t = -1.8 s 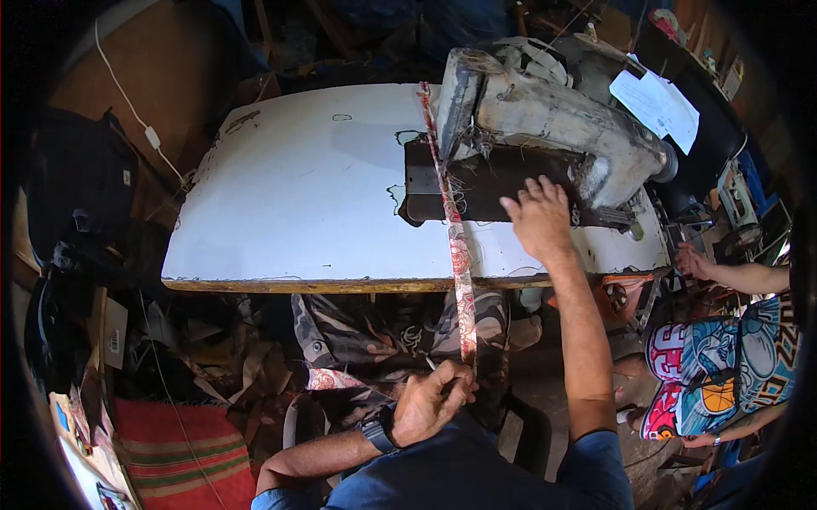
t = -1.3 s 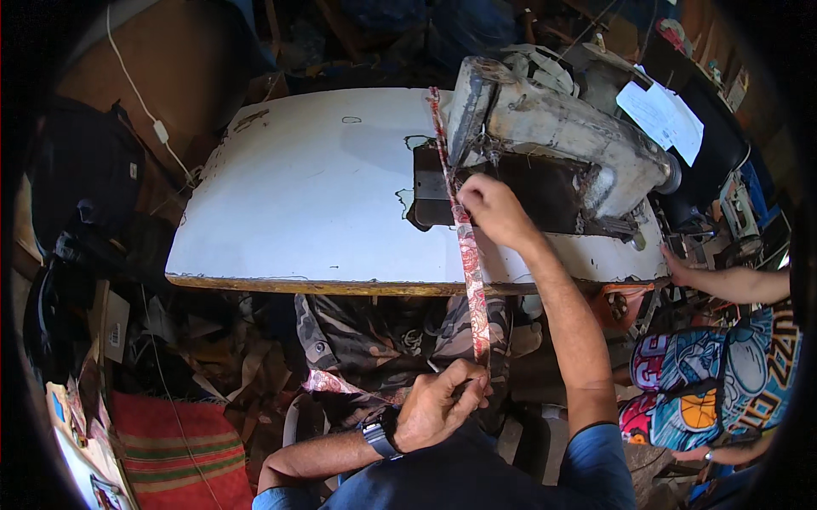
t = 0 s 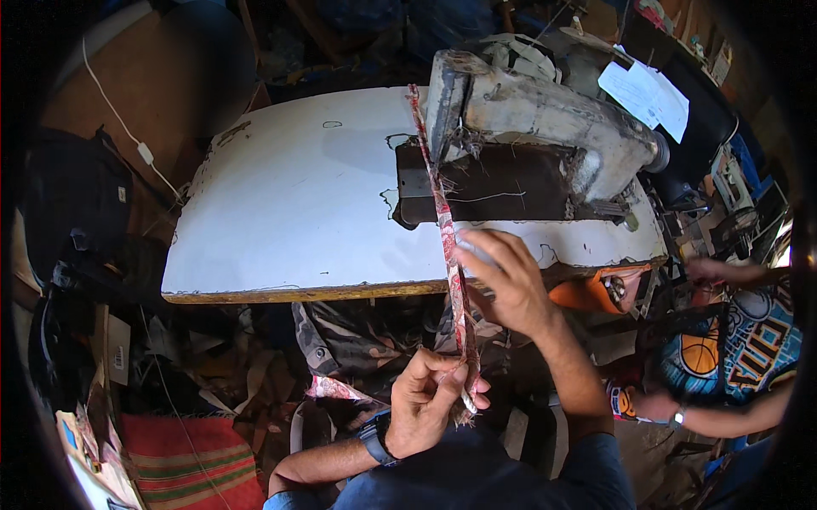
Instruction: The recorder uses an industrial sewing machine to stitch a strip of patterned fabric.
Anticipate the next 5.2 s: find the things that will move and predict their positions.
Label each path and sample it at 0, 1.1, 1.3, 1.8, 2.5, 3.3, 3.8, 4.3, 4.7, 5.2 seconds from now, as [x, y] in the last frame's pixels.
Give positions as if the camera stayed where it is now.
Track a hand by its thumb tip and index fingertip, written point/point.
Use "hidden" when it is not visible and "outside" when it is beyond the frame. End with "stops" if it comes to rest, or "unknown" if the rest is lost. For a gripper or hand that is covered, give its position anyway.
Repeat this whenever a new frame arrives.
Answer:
red patterned fabric strip: [453, 268] [453, 245] [454, 246] [457, 242] [451, 219] [449, 227] [440, 217] [453, 235] [434, 260] [428, 265]
white piping cord: [467, 400] hidden hidden hidden hidden [457, 268] [456, 251] [471, 268] [464, 309] [453, 337]
left hand: [456, 374]/[460, 366] [424, 165]/[420, 158] [424, 164]/[425, 151] [422, 153]/[424, 139] [417, 129]/[418, 120] [413, 105]/[406, 96] [345, 301]/[339, 301] [436, 324]/[439, 312] [431, 336]/[434, 332] [413, 303]/[424, 308]
right hand: [471, 280]/[460, 248] [476, 306]/[469, 294] [478, 307]/[470, 293] [481, 287]/[469, 275] [470, 247]/[460, 233] [467, 223]/[448, 198] [479, 249]/[473, 240] [460, 323]/[456, 315] [470, 402]/[461, 395] [470, 430]/[462, 430]

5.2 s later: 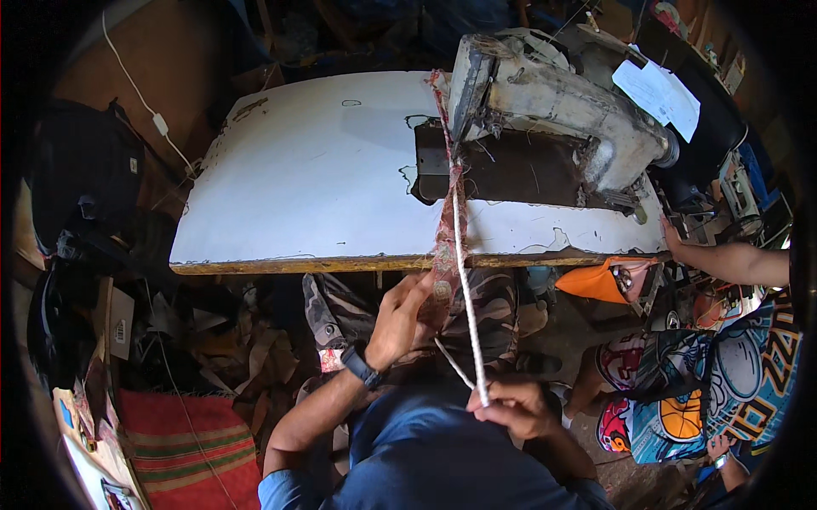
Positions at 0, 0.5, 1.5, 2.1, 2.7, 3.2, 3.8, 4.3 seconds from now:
red patterned fabric strip: [446, 242] [456, 216] [452, 213] [454, 210] [450, 222] [449, 226] [467, 228] [468, 211]
white piping cord: [470, 312] [486, 244] [470, 204] [471, 198] [486, 242] [445, 297] hidden hidden
left hand: [431, 276]/[441, 283] [462, 246]/[465, 245] [459, 240]/[467, 248] [460, 231]/[470, 240] [457, 233]/[465, 246] [450, 266]/[459, 267] [463, 306]/[461, 298] [480, 296]/[483, 297]
right hand: [483, 407]/[474, 406] [508, 241]/[504, 233] [471, 233]/[470, 228] [468, 230]/[463, 227] [498, 280]/[482, 285] [434, 367]/[439, 365] [481, 281]/[472, 249] [482, 260]/[477, 246]

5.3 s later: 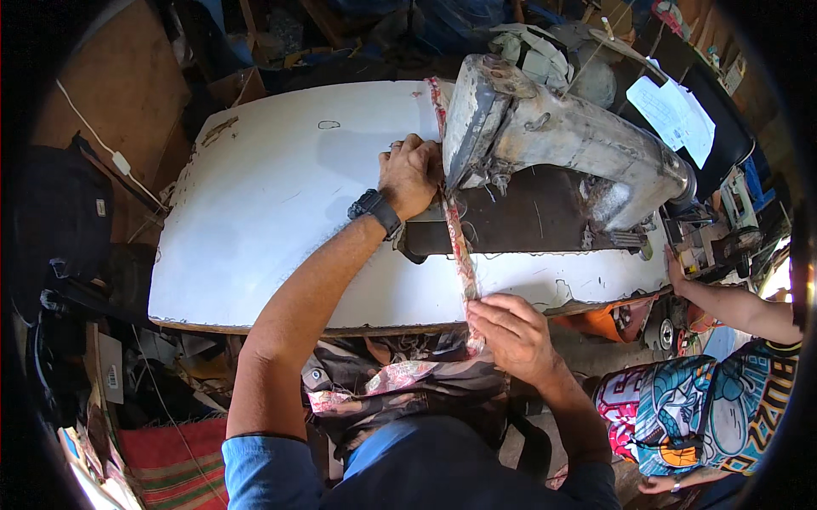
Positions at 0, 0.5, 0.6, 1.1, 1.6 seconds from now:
red patterned fabric strip: [462, 261] [460, 241] [456, 238] [459, 251] [442, 268]
white piping cord: hidden [473, 321] [470, 315] [468, 301] hidden
left hand: [436, 171]/[436, 156] [425, 142]/[425, 135] [423, 137]/[421, 130] [421, 116]/[416, 107] [415, 108]/[412, 90]
right hand: [483, 327]/[474, 315] [483, 287]/[471, 271] [480, 276]/[466, 260] [473, 257]/[461, 229] [460, 241]/[456, 211]

